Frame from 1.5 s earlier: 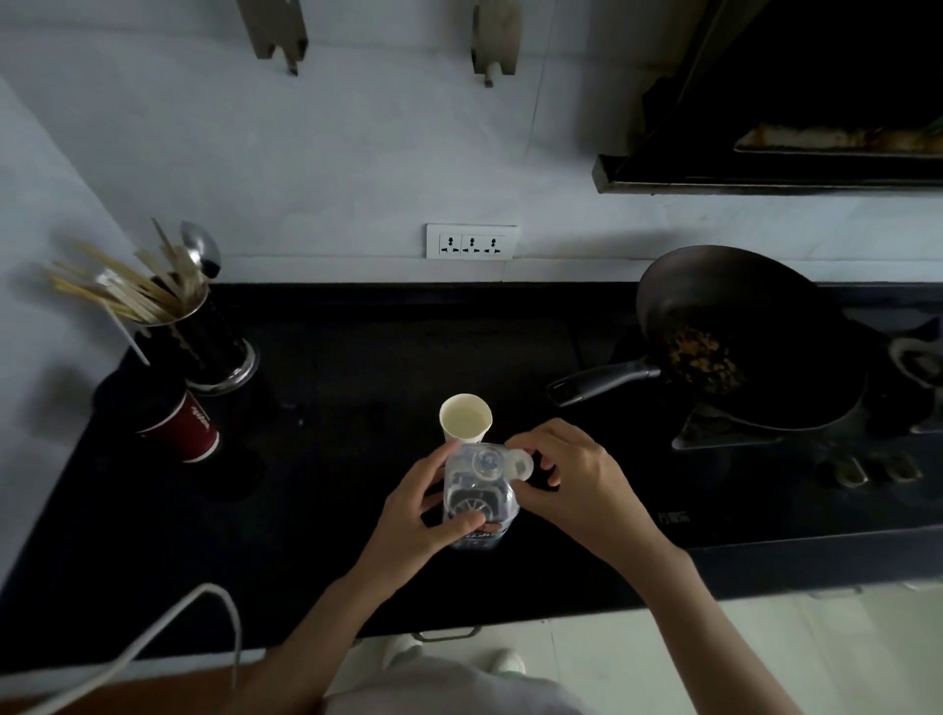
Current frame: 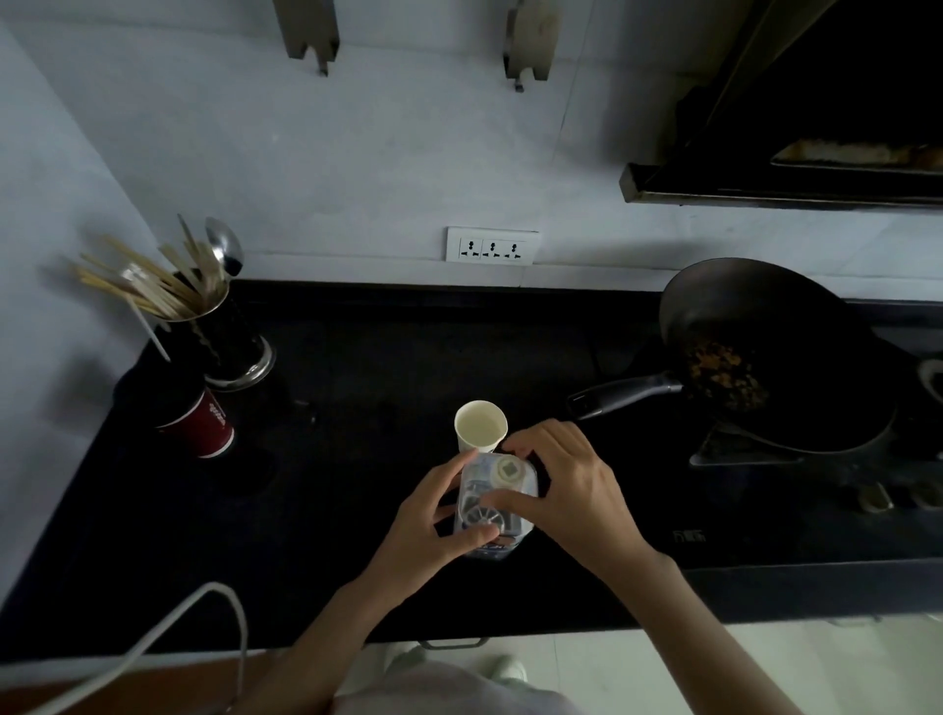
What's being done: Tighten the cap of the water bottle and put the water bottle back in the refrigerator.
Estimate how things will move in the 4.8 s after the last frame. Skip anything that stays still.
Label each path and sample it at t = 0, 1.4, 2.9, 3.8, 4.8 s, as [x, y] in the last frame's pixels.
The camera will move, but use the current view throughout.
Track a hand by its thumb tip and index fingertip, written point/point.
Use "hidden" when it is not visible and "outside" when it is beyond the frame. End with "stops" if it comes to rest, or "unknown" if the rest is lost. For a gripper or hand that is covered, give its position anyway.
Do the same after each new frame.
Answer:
clear plastic water bottle: [497, 507] [497, 507] [498, 506] [496, 506] [575, 512]
white bottle cap: [508, 470] [511, 472] [514, 476] [516, 477] [620, 468]
left hand: [500, 527]/[479, 450] [499, 525]/[482, 450] [506, 530]/[492, 453] [510, 535]/[493, 453] [554, 522]/[551, 448]
right hand: [486, 494]/[505, 442] [514, 496]/[518, 465] [488, 492]/[497, 449] [508, 484]/[514, 451] [579, 553]/[640, 508]

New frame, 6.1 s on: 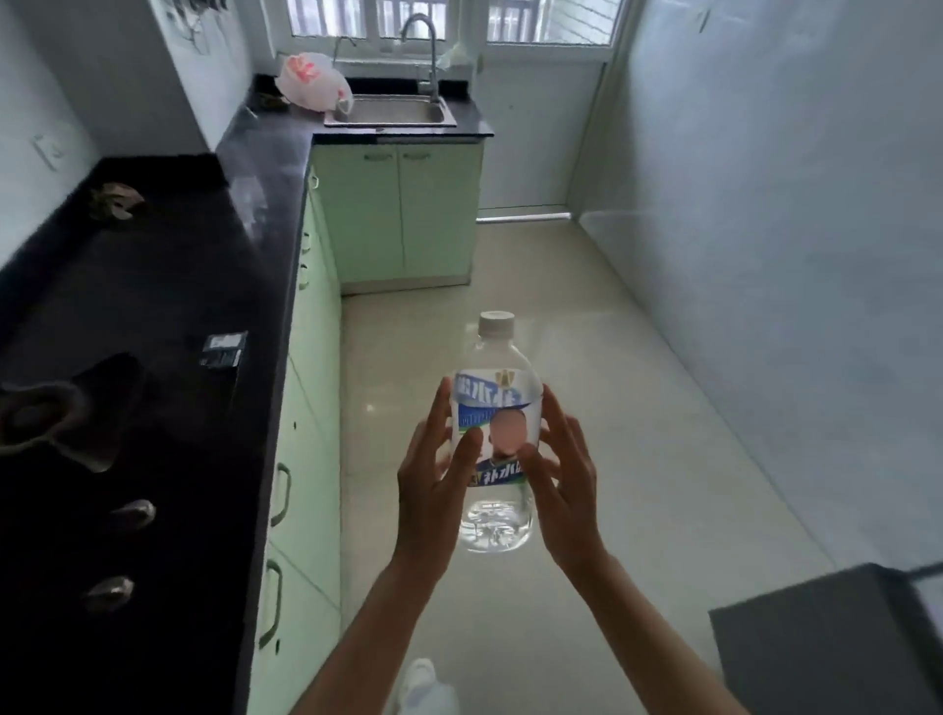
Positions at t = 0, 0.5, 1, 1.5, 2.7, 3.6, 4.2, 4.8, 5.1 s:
clear plastic water bottle: [495, 438] [729, 370] outside outside outside outside outside stops
white bottle cap: [497, 324] [800, 268] outside outside hidden hidden hidden hidden hidden
left hand: [481, 433]/[447, 377] [719, 352]/[710, 314] outside outside outside outside outside outside outside
right hand: [531, 433]/[540, 384] [763, 373]/[799, 345] outside outside unknown

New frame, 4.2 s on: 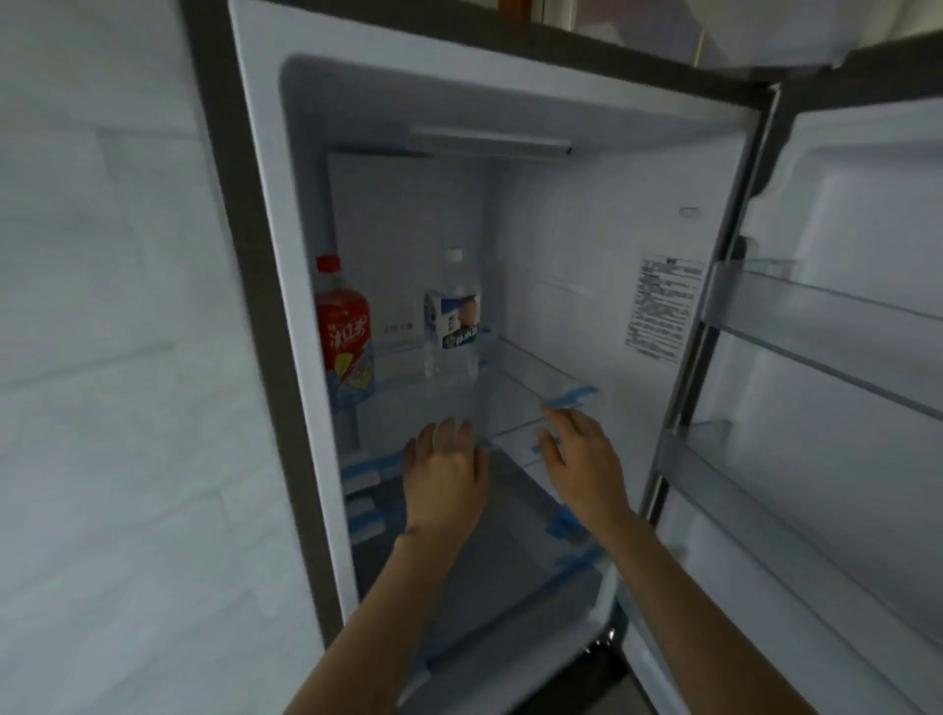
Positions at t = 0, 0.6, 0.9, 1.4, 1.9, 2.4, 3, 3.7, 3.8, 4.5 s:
upper refrigerator door: [818, 398] [818, 398] [818, 398] [818, 398] outside outside [660, 556] [566, 420] [553, 408] [534, 526]
left hand: [475, 461]/[463, 439] outside/[568, 697] outside outside outside outside outside outside outside outside
right hand: [546, 437]/[548, 417] outside outside outside outside outside outside outside/[373, 652] outside/[362, 620] outside

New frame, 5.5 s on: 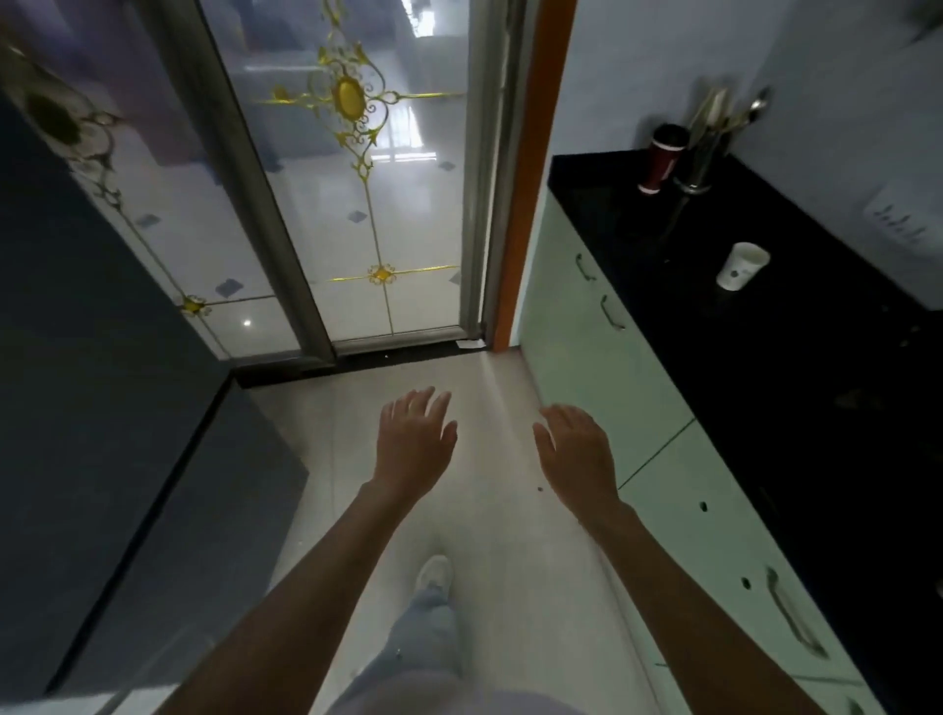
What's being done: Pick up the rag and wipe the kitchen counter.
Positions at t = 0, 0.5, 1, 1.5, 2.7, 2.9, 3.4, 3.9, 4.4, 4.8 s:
white paper cup: [743, 265] [743, 265] [743, 265] [743, 265] [744, 265] [746, 263] [759, 243] [752, 220] [697, 283] [623, 356]
left hand: [451, 425]/[443, 396] [509, 303]/[511, 284] [580, 269]/[583, 255] [648, 246]/[654, 235] [715, 261]/[738, 255] [718, 256]/[742, 251] [731, 233]/[751, 235] [731, 203]/[741, 236] [681, 228]/[694, 294] [629, 331]/[634, 371]
right hand: [544, 424]/[545, 420] [600, 324]/[611, 322] [659, 284]/[668, 291] [720, 279]/[737, 273] [724, 265]/[758, 274] [729, 259]/[763, 272] [742, 243]/[772, 247] [728, 209]/[758, 233] [665, 280]/[702, 292] [606, 347]/[631, 374]

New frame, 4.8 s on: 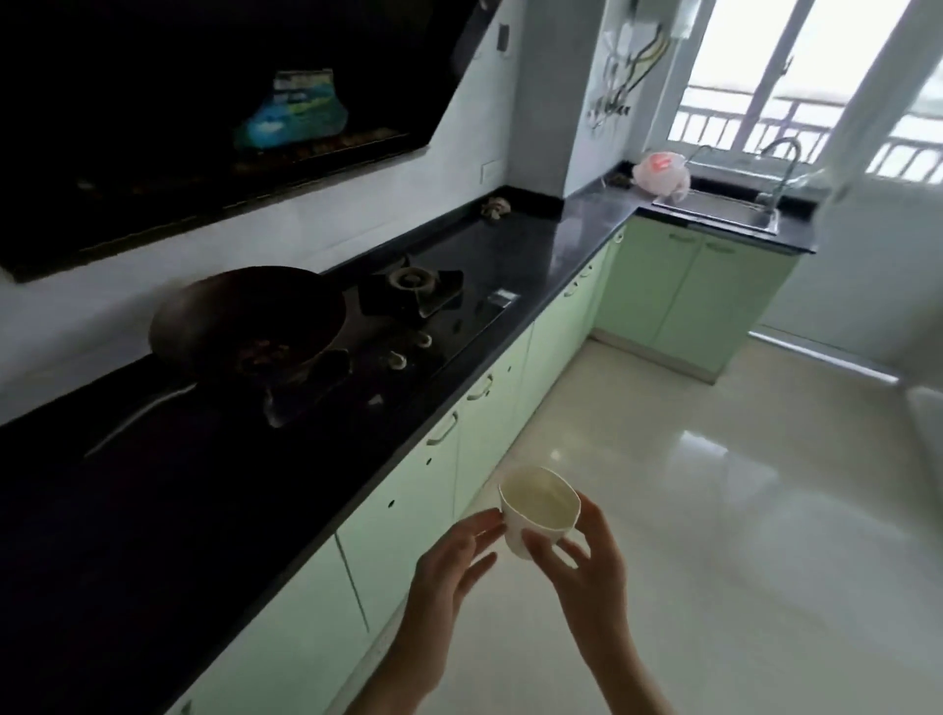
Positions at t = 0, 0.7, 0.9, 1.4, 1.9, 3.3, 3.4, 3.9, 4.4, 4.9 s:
white paper cup: [538, 510] [700, 375] [712, 357] [740, 293] [703, 249] [613, 190] [607, 188] [585, 186] [581, 194] [580, 198]
left hand: [473, 538]/[499, 516] [641, 373]/[665, 380] [658, 348]/[681, 356] [704, 288]/[717, 295] [677, 246]/[685, 253] [604, 189]/[604, 194] [598, 186]/[598, 191] [576, 186]/[579, 186] [572, 195]/[576, 196] [571, 199]/[573, 201]
right hand: [524, 541]/[549, 494] [686, 388]/[716, 373] [700, 365]/[725, 358] [733, 300]/[747, 293] [697, 256]/[707, 249] [615, 193]/[614, 187] [608, 191]/[608, 185] [587, 190]/[587, 182] [584, 197]/[583, 191] [584, 202]/[581, 194]

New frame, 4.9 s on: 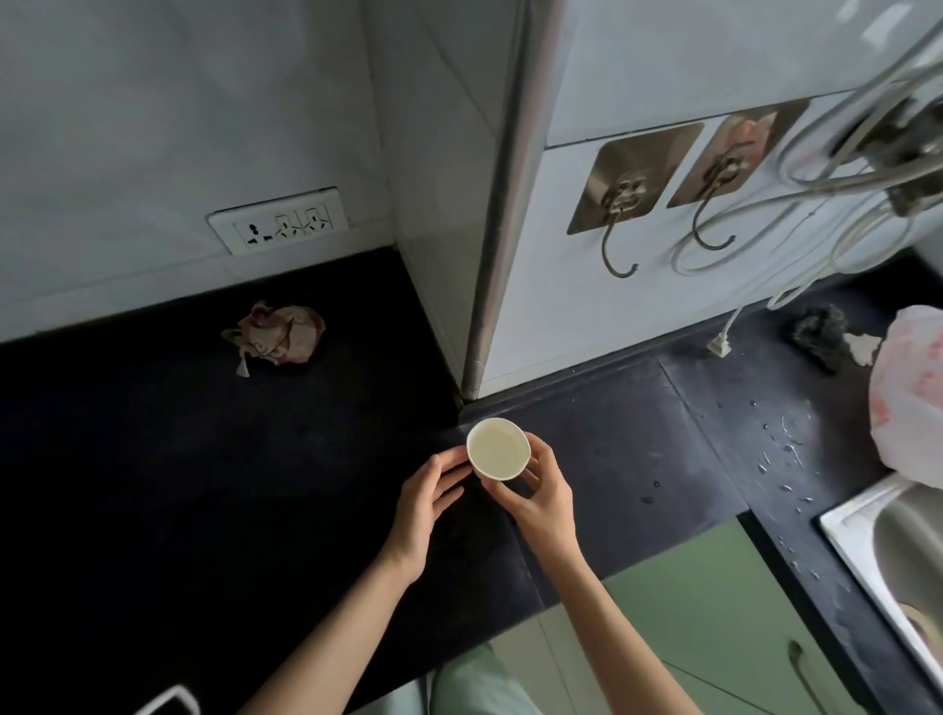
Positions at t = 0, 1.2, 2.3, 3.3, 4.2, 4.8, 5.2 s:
crumpled brownish rag: [277, 335] [277, 335] [259, 333] [216, 664] outside hidden hidden
left hand: [441, 455]/[469, 446] [211, 481]/[186, 451] [132, 463]/[118, 434] outside outside unknown
right hand: [485, 482]/[513, 436] [304, 445]/[309, 414] [269, 355]/[261, 315] [230, 669]/[191, 631] outside outside unknown

